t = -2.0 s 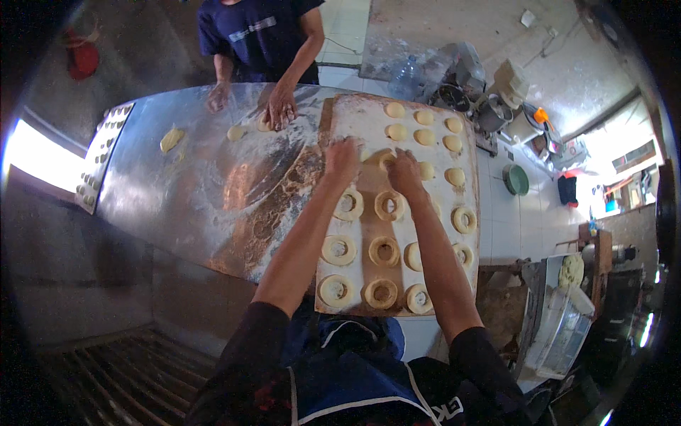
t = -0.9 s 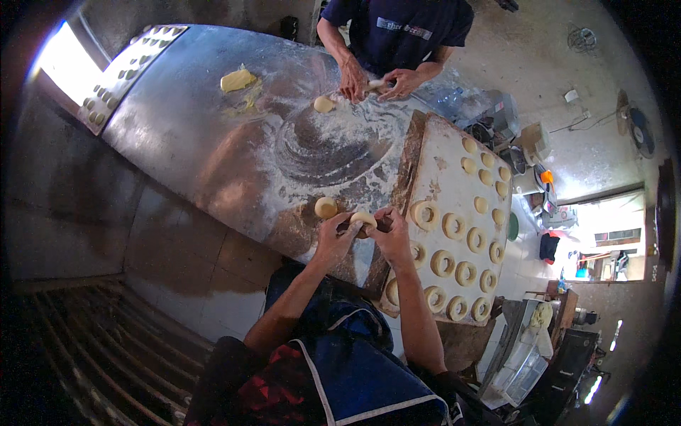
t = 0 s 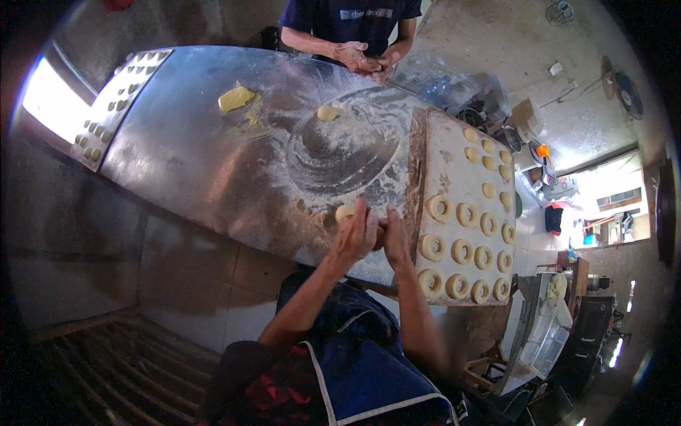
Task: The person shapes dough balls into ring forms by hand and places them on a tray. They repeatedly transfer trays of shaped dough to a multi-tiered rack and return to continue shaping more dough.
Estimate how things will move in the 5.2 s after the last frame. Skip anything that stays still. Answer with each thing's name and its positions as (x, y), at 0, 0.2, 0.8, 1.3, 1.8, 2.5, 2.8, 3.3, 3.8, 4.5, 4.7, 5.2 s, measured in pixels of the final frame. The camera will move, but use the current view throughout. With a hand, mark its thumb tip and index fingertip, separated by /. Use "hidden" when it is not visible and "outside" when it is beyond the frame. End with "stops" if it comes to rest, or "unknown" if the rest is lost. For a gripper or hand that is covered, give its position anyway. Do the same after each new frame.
round dough piece: (380, 224) (377, 223) (402, 227) (426, 216) (439, 191) (434, 178) (437, 176) stops
round dough piece: (488, 191) (488, 191) (488, 191) (488, 191) (488, 191) (481, 189) (483, 191) (381, 214) (377, 210) (372, 220) (375, 218) (405, 222)
left hand: (365, 211)/(365, 211) (360, 205)/(365, 208) (382, 200)/(388, 217) (408, 190)/(418, 200) (413, 168)/(417, 175) (432, 179)/(428, 170) (438, 192)/(435, 177) (332, 174)/(328, 171) (373, 219)/(369, 213) (366, 218)/(363, 203) (369, 224)/(367, 207) (387, 202)/(392, 211)
right hand: (393, 209)/(373, 221) (390, 210)/(375, 218) (428, 211)/(404, 221) (441, 210)/(436, 230) (454, 187)/(446, 190) (477, 190)/(483, 184) (476, 193)/(483, 185) (385, 213)/(387, 203) (382, 217)/(382, 205) (376, 224)/(371, 207) (396, 202)/(387, 205) (419, 206)/(403, 216)

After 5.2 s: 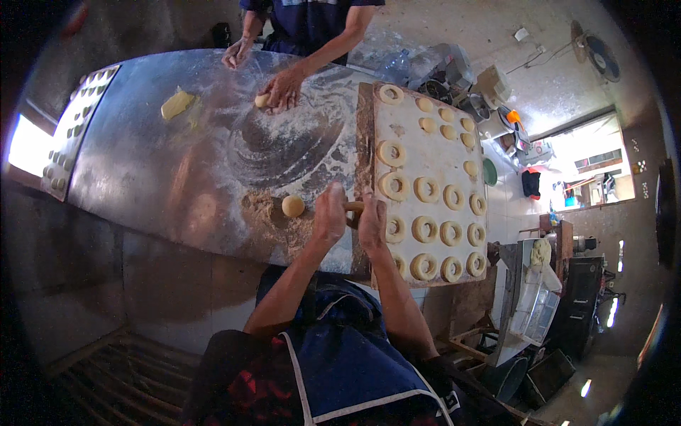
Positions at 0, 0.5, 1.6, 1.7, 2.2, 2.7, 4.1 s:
round dough piece: (353, 207) (362, 207) (421, 189) (424, 187) (445, 161) (419, 160) (426, 159)
round dough piece: (470, 168) (470, 168) (470, 168) (470, 168) (470, 168) (466, 167) (317, 218)
left hand: (333, 187)/(341, 195) (337, 190)/(346, 199) (400, 172)/(399, 178) (402, 171)/(405, 174) (419, 141)/(413, 146) (410, 155)/(409, 143) (313, 226)/(310, 214)
right hand: (367, 187)/(353, 199) (368, 194)/(362, 208) (429, 174)/(419, 199) (430, 173)/(421, 197) (440, 163)/(439, 168) (461, 166)/(471, 158) (322, 228)/(327, 209)

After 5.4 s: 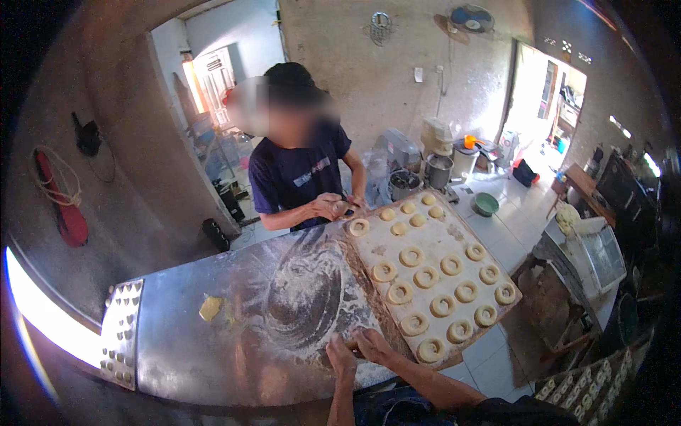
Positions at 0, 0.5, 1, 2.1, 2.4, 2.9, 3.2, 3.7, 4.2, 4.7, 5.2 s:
round dough piece: (352, 346) (369, 328) (414, 285) (431, 246) stops
round dough piece: (417, 220) (417, 220) (417, 220) (417, 221) (410, 226) (364, 318) (355, 355) (353, 361) (347, 360) (346, 353) (366, 323)
left hand: (337, 334)/(343, 333) (340, 327)/(350, 323) (409, 288)/(401, 280) (422, 246)/(417, 238) (365, 298)/(361, 294) (330, 397)/(328, 396) (338, 381)/(335, 380) (333, 380)/(330, 378) (348, 369)/(342, 364) (347, 353)/(339, 346) (354, 329)/(348, 322)
right hand: (350, 332)/(347, 340) (372, 320)/(375, 332) (415, 281)/(423, 292) (420, 227)/(420, 217) (409, 230)/(408, 222) (369, 319)/(362, 310) (359, 355)/(351, 348) (358, 358)/(357, 344) (359, 359)/(359, 350) (354, 355)/(348, 337) (372, 306)/(371, 319)

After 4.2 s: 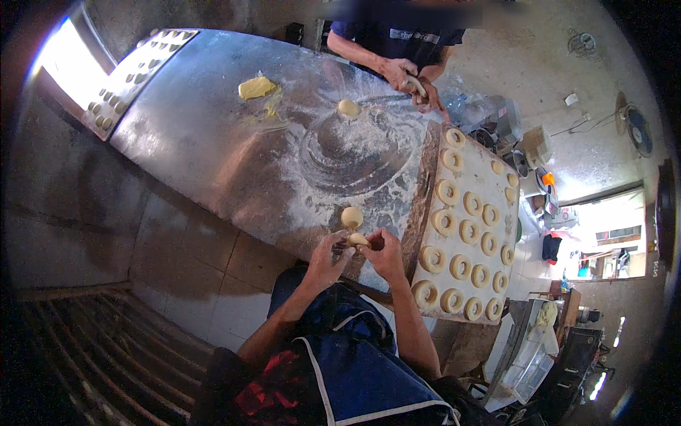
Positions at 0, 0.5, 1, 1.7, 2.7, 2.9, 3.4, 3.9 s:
round dough piece: (358, 240) (369, 233) (414, 224) (453, 221) (496, 220) (501, 220) (526, 230) (512, 227)
left hand: (349, 249)/(347, 239) (364, 232)/(360, 220) (396, 218)/(395, 207) (433, 192)/(434, 194) (477, 210)/(474, 203) (484, 211)/(479, 207) (512, 208)/(506, 216) (504, 220)/(503, 211)
right hand: (362, 246)/(369, 237) (370, 241)/(379, 219) (420, 212)/(406, 221) (451, 213)/(442, 225) (502, 218)/(489, 225) (505, 217)/(491, 225) (523, 233)/(517, 233) (505, 260)/(512, 254)

